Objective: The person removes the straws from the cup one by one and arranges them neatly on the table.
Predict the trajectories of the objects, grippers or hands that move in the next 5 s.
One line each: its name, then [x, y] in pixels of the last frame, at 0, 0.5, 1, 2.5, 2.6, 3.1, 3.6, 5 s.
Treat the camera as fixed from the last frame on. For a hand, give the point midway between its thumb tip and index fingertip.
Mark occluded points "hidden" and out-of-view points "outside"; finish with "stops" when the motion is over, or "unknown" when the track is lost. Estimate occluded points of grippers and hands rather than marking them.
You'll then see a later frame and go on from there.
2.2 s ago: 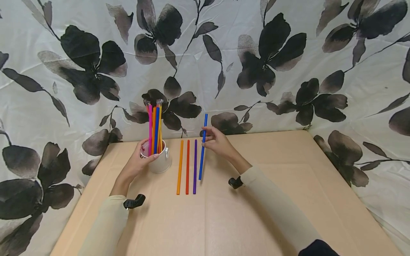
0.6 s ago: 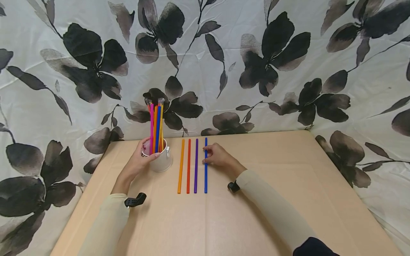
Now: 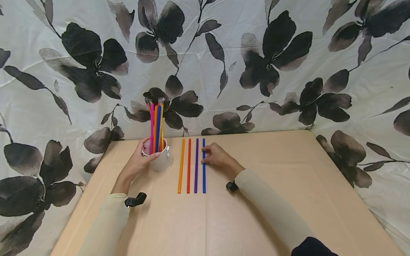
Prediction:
right hand: [200, 156] [200, 155] [200, 152] [170, 138] [168, 137] [159, 136] [156, 139] [152, 138]

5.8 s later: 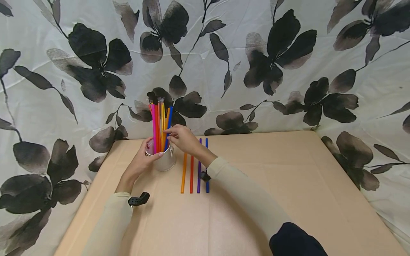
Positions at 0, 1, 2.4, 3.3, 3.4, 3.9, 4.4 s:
blue straw: [168, 130] [178, 121] [199, 133] [215, 146] [216, 149] [218, 157] [217, 162]
right hand: [164, 135] [175, 120] [195, 124] [211, 138] [212, 140] [215, 147] [213, 152]

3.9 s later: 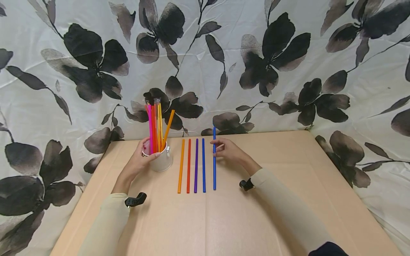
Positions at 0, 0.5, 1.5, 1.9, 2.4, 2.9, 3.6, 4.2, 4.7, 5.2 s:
blue straw: [215, 159] [213, 164] [213, 166] stops
right hand: [211, 149] [210, 154] [209, 157] [209, 157] [208, 152] [198, 144] [181, 139] [168, 139] [164, 140] [168, 133]

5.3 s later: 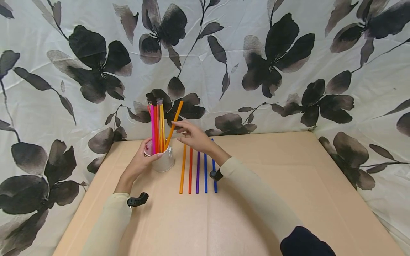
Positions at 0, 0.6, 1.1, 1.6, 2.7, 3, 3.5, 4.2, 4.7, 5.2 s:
orange straw: [174, 125] [179, 123] [194, 127] [206, 129] [221, 144] [222, 152] [222, 161] [220, 169] stops
right hand: [172, 131] [181, 122] [192, 122] [203, 124] [218, 137] [218, 144] [219, 154] [217, 162] [217, 163] unknown

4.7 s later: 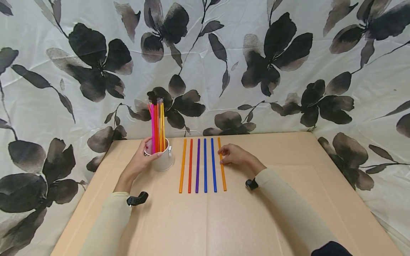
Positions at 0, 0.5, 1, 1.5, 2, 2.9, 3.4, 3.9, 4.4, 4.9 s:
red straw: [156, 130] [156, 130] [156, 130] [156, 130] [156, 130] [156, 130] [155, 131] [154, 131] [157, 130] [164, 126]

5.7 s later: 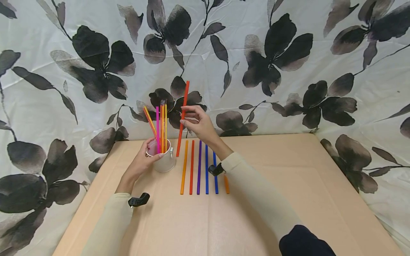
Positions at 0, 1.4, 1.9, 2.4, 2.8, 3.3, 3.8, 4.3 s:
red straw: [183, 119] [213, 141] [224, 153] [230, 158] [230, 161] stops
right hand: [180, 115] [208, 134] [220, 145] [226, 152] [226, 155] stops

